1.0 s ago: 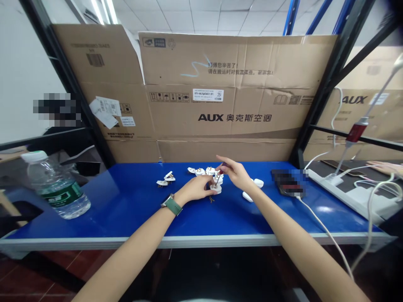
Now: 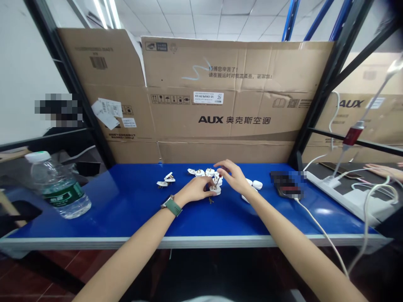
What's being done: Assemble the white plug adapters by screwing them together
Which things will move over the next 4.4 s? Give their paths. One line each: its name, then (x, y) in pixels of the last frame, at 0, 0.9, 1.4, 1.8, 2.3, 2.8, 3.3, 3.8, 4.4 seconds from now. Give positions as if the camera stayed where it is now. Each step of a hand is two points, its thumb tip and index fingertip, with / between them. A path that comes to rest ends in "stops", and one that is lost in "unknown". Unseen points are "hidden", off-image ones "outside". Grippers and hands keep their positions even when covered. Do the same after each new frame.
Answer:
white plug adapter: (215, 189) (216, 189) (216, 189) (211, 188) (208, 183) stops
white plug cover: hidden hidden hidden hidden (241, 180) (233, 173) (233, 174) (231, 173) (228, 173)
white pronged plug base: (169, 176) (169, 176) (169, 176) (169, 176) (169, 176) (174, 176) (178, 176) (189, 177) (191, 181)
left hand: (218, 195)/(214, 189) (218, 195)/(214, 189) (218, 194)/(214, 188) (212, 191)/(210, 186) (207, 180)/(203, 176) (176, 175)/(173, 173) (182, 177)/(179, 174) (191, 175)/(191, 177) (193, 187)/(191, 182)
right hand: (219, 169)/(214, 167) (220, 168)/(215, 167) (216, 170)/(218, 168) (236, 159)/(232, 162) (239, 181)/(239, 175) (232, 170)/(230, 172) (230, 170)/(230, 172) (229, 170)/(229, 172) (227, 172)/(222, 171)

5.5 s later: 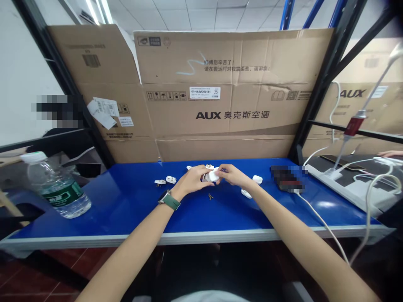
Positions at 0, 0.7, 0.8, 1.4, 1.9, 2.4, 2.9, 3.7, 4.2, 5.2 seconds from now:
white plug cover: (213, 176) (213, 178) (213, 179) (211, 173) (213, 175) (214, 173) (210, 176) (212, 183) (215, 188) (215, 188)
white pronged plug base: (207, 177) (206, 179) (206, 179) (206, 174) (208, 177) (212, 172) (210, 174) (212, 181) (214, 185) (213, 186)
small metal screw: (212, 196) (212, 196) (212, 196) (212, 196) (212, 196) (212, 196) (213, 197) (214, 175) (213, 181) hidden
left hand: (215, 185)/(216, 173) (214, 187)/(215, 177) (214, 187)/(215, 177) (215, 181)/(212, 170) (219, 182)/(217, 164) (216, 177)/(217, 170) (211, 180)/(209, 174) (213, 187)/(213, 180) (216, 191)/(214, 186) (214, 191)/(215, 185)
right hand: (214, 172)/(218, 174) (216, 176)/(217, 180) (216, 176)/(217, 179) (214, 172)/(215, 172) (213, 171)/(215, 177) (216, 169)/(217, 170) (214, 199)/(215, 197) (217, 178)/(214, 178) (216, 181)/(212, 183) (216, 182)/(212, 183)

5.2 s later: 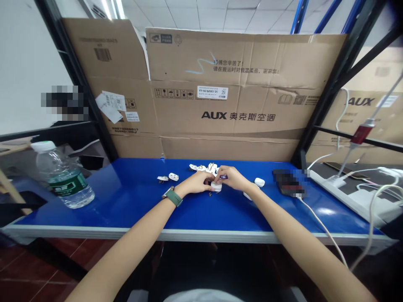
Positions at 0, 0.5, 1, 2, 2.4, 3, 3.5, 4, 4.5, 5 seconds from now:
small red and purple screwdriver: (224, 177) (224, 177) (223, 179) (222, 180) (221, 179) (223, 178) (223, 178) (222, 168) (219, 172) (219, 172)
right hand: (218, 182)/(214, 183) (217, 183)/(214, 183) (223, 182)/(215, 184) (219, 184)/(217, 184) (218, 184)/(216, 183) (219, 181)/(216, 182) (218, 182)/(215, 184) (225, 160)/(222, 160) (220, 165)/(220, 163) (220, 164)/(220, 163)

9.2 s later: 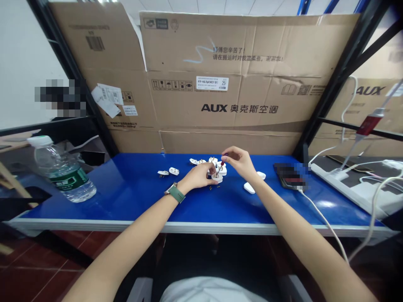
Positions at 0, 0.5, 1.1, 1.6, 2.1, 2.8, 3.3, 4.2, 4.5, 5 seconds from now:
small red and purple screwdriver: (221, 166) (219, 165) (220, 164) (219, 165) (218, 165) hidden hidden (245, 153) hidden hidden
white plug cover: (261, 175) (261, 175) (261, 175) (261, 175) (261, 175) (261, 175) (250, 171) (233, 154) (233, 154) (221, 165)
white pronged plug base: (193, 161) (193, 161) (193, 161) (193, 161) (193, 161) (194, 161) (194, 161) (213, 159) (214, 162) (213, 167)
left hand: (219, 184)/(216, 175) (219, 183)/(217, 176) (219, 184)/(217, 175) (219, 184)/(217, 176) (219, 184)/(217, 176) (212, 172)/(211, 162) (195, 163)/(193, 159) (211, 162)/(212, 154) (214, 167)/(215, 159) (217, 170)/(220, 162)
right hand: (221, 158)/(222, 156) (220, 161)/(214, 156) (222, 157)/(216, 150) (219, 161)/(213, 154) (219, 161)/(214, 155) (253, 165)/(248, 165) (248, 171)/(245, 169) (233, 157)/(227, 148) (231, 151)/(226, 151) (217, 160)/(221, 166)

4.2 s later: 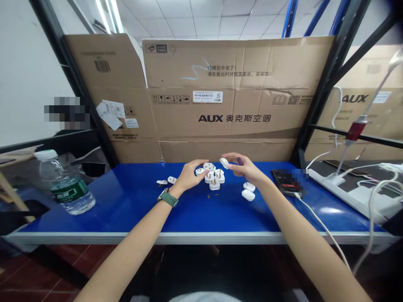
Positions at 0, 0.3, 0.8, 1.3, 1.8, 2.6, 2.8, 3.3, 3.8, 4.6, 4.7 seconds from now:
small red and purple screwdriver: (240, 161) hidden hidden hidden hidden hidden hidden hidden hidden (227, 184) (223, 187)
white plug cover: (215, 187) (215, 187) (215, 187) (215, 187) (215, 187) (225, 187) (226, 187) (231, 187) (231, 184) hidden hidden
white pronged plug base: (215, 184) (215, 184) (215, 184) (215, 184) (215, 184) (225, 183) (226, 183) (231, 185) (231, 181) hidden hidden
white plug cover: (225, 163) (225, 162) (216, 173) (216, 173) (213, 171) (225, 175) (220, 176) (213, 181) (213, 183) stops
white pronged plug base: (208, 167) (210, 171) (209, 175) (210, 174) (211, 171) (221, 174) (218, 175) (212, 178) (212, 181) stops
left hand: (208, 171)/(209, 162) (211, 175)/(212, 167) (215, 178)/(217, 170) (216, 176)/(218, 166) (215, 171)/(209, 171) (218, 184)/(220, 188) (214, 182)/(214, 181) (214, 185)/(213, 178) (214, 187)/(211, 181) (215, 191)/(210, 186) (214, 191)/(210, 187)
right hand: (229, 164)/(223, 156) (227, 160)/(222, 159) (214, 168)/(219, 174) (215, 166)/(217, 172) (216, 172)/(215, 170) (228, 169)/(225, 171) (223, 171)/(222, 175) (219, 175)/(221, 176) (232, 186)/(227, 178) (223, 193)/(221, 192) (220, 197)/(216, 195)

